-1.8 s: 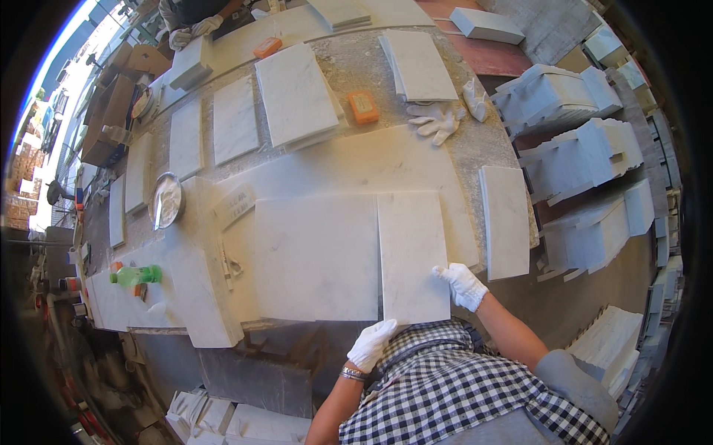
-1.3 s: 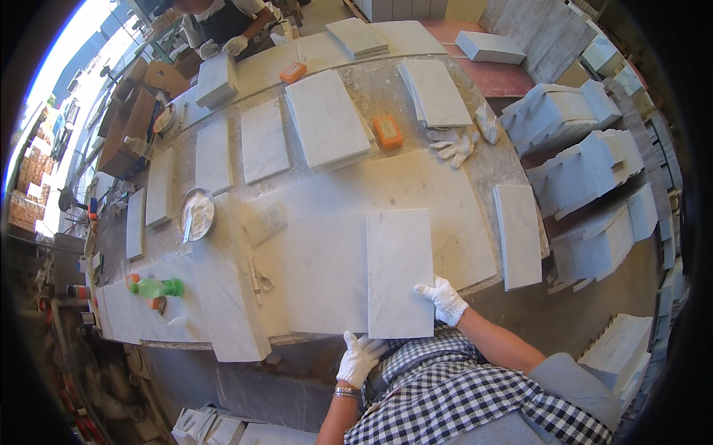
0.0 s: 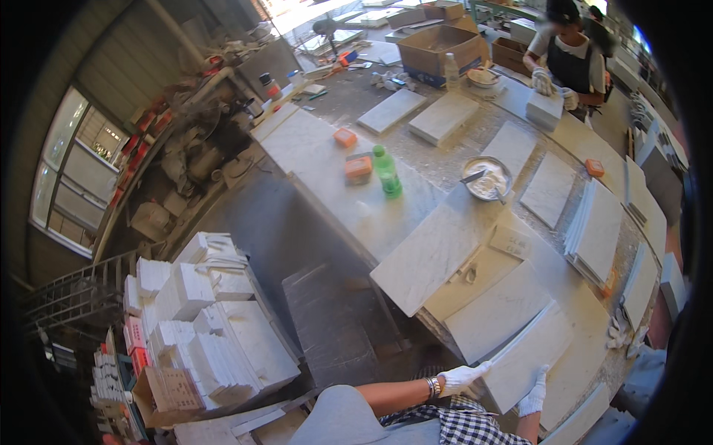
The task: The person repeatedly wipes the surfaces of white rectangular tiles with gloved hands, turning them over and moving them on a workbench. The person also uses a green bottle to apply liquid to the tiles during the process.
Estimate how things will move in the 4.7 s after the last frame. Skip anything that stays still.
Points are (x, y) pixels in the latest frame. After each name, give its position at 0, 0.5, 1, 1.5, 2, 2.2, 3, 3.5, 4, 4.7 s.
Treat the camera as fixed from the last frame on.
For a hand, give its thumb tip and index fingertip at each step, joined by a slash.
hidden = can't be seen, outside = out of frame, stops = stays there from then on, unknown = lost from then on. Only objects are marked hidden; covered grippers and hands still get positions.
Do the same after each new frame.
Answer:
white marble tile: (531, 358) (536, 349) (553, 381) (572, 423) (574, 421) (572, 421) (594, 410) stops
white marble tile: (527, 357) (536, 344) (550, 378) (564, 425) (566, 423) (565, 423) hidden hidden hidden hidden
white marble tile: (599, 230) (599, 230) (599, 230) (599, 230) (599, 230) (599, 230) (599, 230) (603, 226) (579, 342) (536, 356)
left hand: (490, 364)/(483, 381) (502, 356)/(493, 370) (509, 382)/(495, 392) (492, 378)/(482, 388) (503, 384)/(491, 390) (501, 385)/(489, 391) (562, 250)/(554, 258) (588, 239)/(580, 251) (557, 363)/(541, 374) (494, 373)/(489, 385)
right hand: (546, 365)/(530, 361) (553, 348)/(535, 348) (564, 382)/(551, 377) (571, 433)/(568, 429) (574, 429)/(569, 425) (572, 427)/(567, 426) (590, 314)/(585, 312) (587, 332)/(578, 334) (584, 352)/(574, 351) (549, 360)/(542, 355)

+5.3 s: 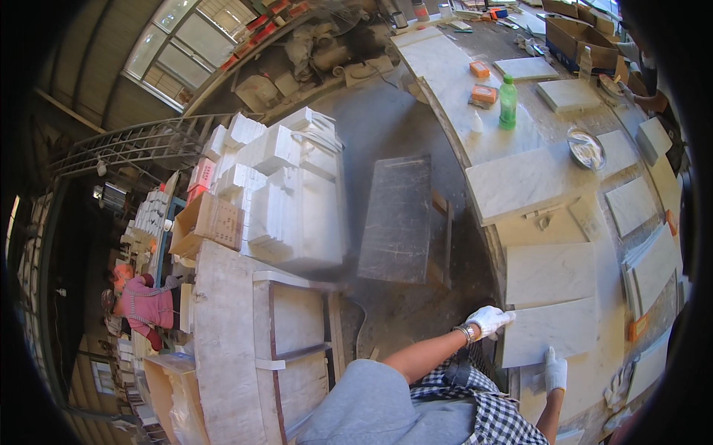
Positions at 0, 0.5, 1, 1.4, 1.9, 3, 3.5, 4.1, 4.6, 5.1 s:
white marble tile: (549, 332) (548, 329) (548, 328) (546, 332) (564, 332) stops
white marble tile: (653, 268) (653, 268) (653, 268) (653, 268) (653, 268) (653, 269) (651, 270) (655, 269) (660, 284) (556, 377)
left hand: (514, 316)/(504, 325) (404, 260)/(394, 255) (287, 245)/(270, 238) (287, 241)/(280, 236) (460, 305)/(449, 314) (548, 319)/(557, 281) (542, 331)/(554, 292) (543, 329)/(555, 292) (557, 318)/(560, 285) (513, 333)/(518, 331)
right hand: (550, 347)/(542, 369) (547, 348)/(541, 364) (547, 348)/(541, 364) (541, 353)/(533, 368) (549, 358)/(542, 362) (623, 309)/(641, 314) (632, 310)/(646, 310) (651, 298)/(641, 308) (654, 337)/(646, 340) (601, 392)/(582, 387)

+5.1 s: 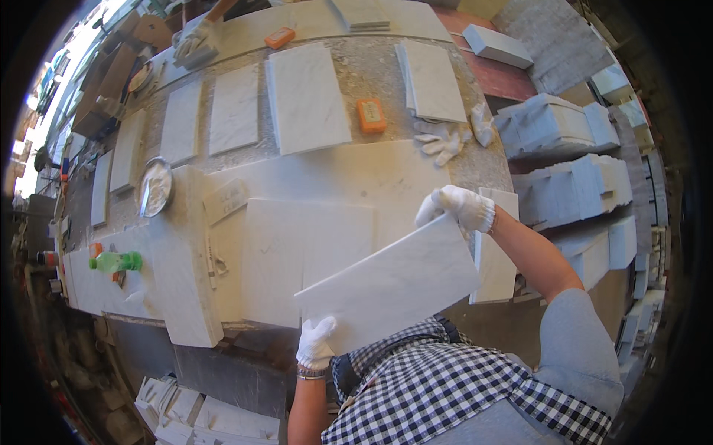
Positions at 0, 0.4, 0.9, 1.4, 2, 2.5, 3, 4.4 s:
white marble tile: (390, 283) (391, 268) (405, 271) (401, 273) (395, 272) (402, 270) stops
small metal scraper blade: hidden hidden hidden hidden (221, 267) (221, 267) (218, 261) (362, 334)
left hand: (331, 321)/(333, 307) (359, 326)/(362, 316) (391, 329)/(396, 327) (391, 329)/(398, 335) (380, 341)/(387, 334) (316, 326)/(327, 332) (232, 275)/(226, 259) (347, 327)/(356, 322)
right hand: (434, 199)/(420, 219) (426, 270)/(406, 265) (415, 286)/(410, 282) (413, 285)/(413, 287) (412, 269)/(424, 271) (376, 209)/(381, 227) (352, 315)/(355, 329) (363, 345)/(361, 331)

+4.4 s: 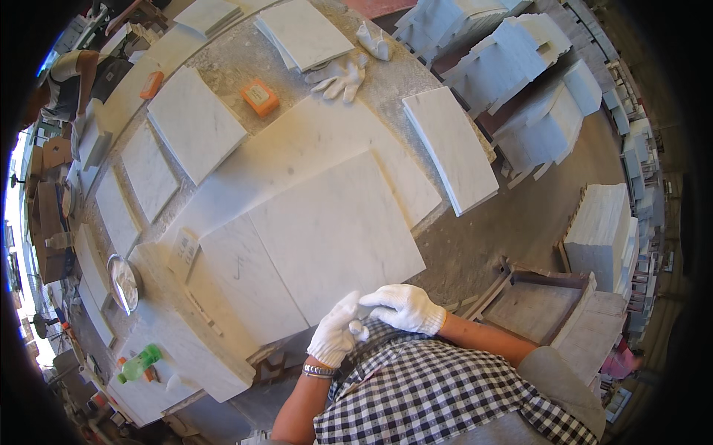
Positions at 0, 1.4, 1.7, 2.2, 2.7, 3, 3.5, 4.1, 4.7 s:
small metal scraper blade: (361, 305) (390, 216) (367, 167) (375, 184) (385, 220) (387, 206) (388, 220) (365, 165) (388, 203)
left hand: (349, 304)/(357, 293) (305, 276)/(281, 258) stops
right hand: (372, 313)/(363, 301) (395, 224)/(393, 216) (376, 183)/(378, 180) (380, 192)/(379, 189) (391, 219)/(381, 207) (392, 214)/(386, 201) (391, 225)/(389, 216) (371, 179)/(371, 172) (390, 206)/(390, 199)

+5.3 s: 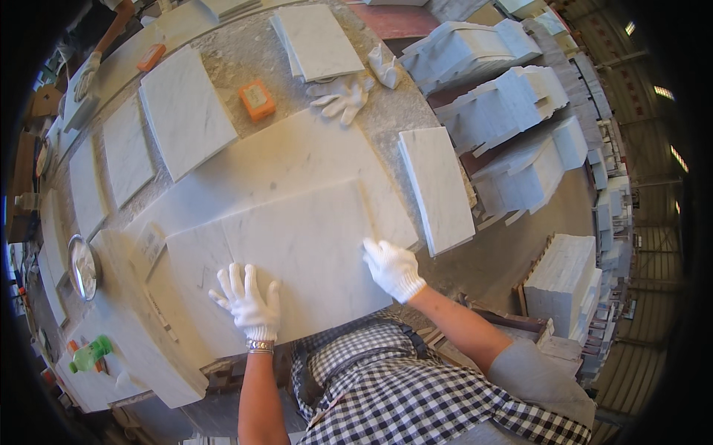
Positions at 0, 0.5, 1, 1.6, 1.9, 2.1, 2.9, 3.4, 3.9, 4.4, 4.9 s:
green plastic bottle: (91, 354) (91, 354) (91, 354) (91, 354) (91, 354) (91, 354) (91, 354) (94, 351) (120, 348) (162, 340) (231, 323)
loose white work glove: (342, 98) (342, 98) (342, 98) (342, 98) (342, 98) (342, 98) (342, 98) (342, 98) (342, 98) (342, 98) (369, 126)
small metal scraper blade: (364, 247) (316, 243) (353, 211) (362, 248) (372, 287) (358, 224) (175, 297) stops
left hand: (273, 287)/(251, 269) (274, 285)/(251, 266) (270, 284)/(249, 266) (265, 284)/(245, 265) (266, 284)/(246, 265) (271, 283)/(249, 264) (204, 309)/(179, 300) (103, 345)/(102, 363) (94, 326)/(90, 332) (192, 320)/(163, 301) (252, 339)/(229, 308)
right hand: (365, 253)/(367, 245) (320, 264)/(323, 257) (355, 234)/(355, 226) (365, 262)/(368, 256) (372, 293)/(374, 285) (353, 242)/(355, 236) (281, 319)/(274, 296) (305, 307)/(302, 290) (306, 300)/(306, 285) (347, 120)/(371, 103) (378, 140)/(373, 137)

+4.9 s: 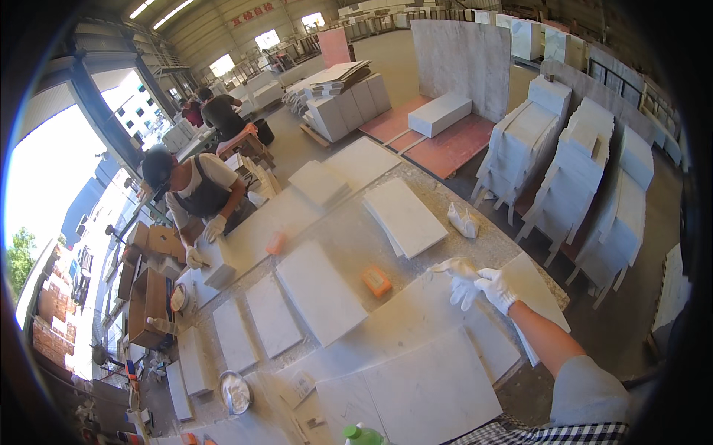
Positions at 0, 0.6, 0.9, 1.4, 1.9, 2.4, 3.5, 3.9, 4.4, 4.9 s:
green plastic bottle: (365, 437) (446, 420) (451, 412) (423, 436) (413, 440) (425, 435) (384, 443) outside (228, 437) (227, 435)
loose white work glove: (461, 280) (487, 373) (492, 389) (470, 365) (473, 378) (476, 384) (454, 337) (461, 338) stops
left hand: outside/(365, 428) (459, 409)/(447, 403) (460, 402)/(449, 397) (428, 435)/(414, 418) (417, 440)/(403, 422) (434, 431)/(419, 416) (389, 442)/(371, 428) outside (227, 430)/(216, 435) (237, 435)/(222, 439)
right hand: (474, 285)/(470, 282) (492, 381)/(494, 364) (493, 404)/(495, 387) (467, 366)/(471, 359) (473, 376)/(478, 369) (480, 389)/(486, 381) (463, 340)/(469, 335) (473, 334)/(475, 323) (470, 344)/(478, 336) (472, 336)/(478, 337)

